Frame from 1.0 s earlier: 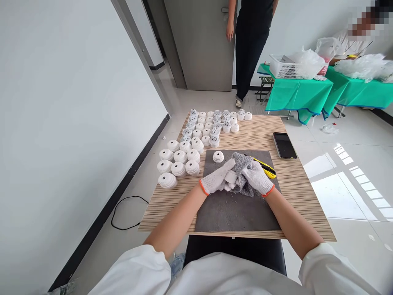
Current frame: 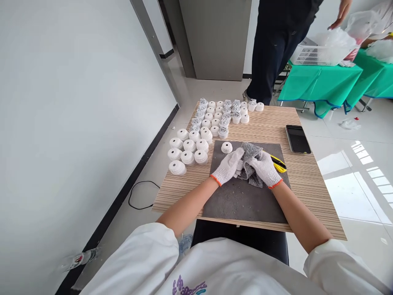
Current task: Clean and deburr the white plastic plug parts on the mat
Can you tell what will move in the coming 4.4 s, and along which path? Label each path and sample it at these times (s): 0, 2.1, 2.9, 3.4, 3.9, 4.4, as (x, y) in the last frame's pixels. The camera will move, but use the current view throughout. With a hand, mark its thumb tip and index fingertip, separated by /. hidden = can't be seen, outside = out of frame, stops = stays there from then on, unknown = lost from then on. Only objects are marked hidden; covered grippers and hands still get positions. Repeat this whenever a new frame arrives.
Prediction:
left hand: (246, 147)/(239, 162) (245, 150)/(243, 155) (247, 151)/(244, 155) (246, 151)/(244, 157) (247, 152)/(241, 161) (245, 150)/(241, 161)

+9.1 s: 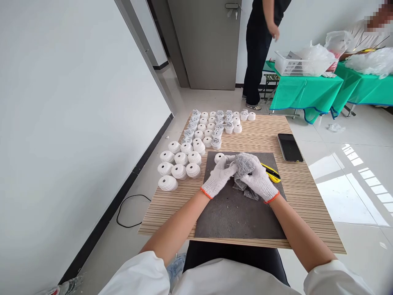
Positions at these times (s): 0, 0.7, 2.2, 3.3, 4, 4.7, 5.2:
left hand: (242, 164)/(238, 161) (238, 164)/(232, 162) (242, 169)/(238, 158) (234, 164)/(235, 162) (235, 165)/(234, 161) (234, 159)/(235, 160) (234, 160)/(236, 161)
right hand: (236, 172)/(235, 161) (234, 174)/(233, 159) (244, 157)/(242, 160) (237, 169)/(236, 164) (239, 167)/(237, 165) unknown

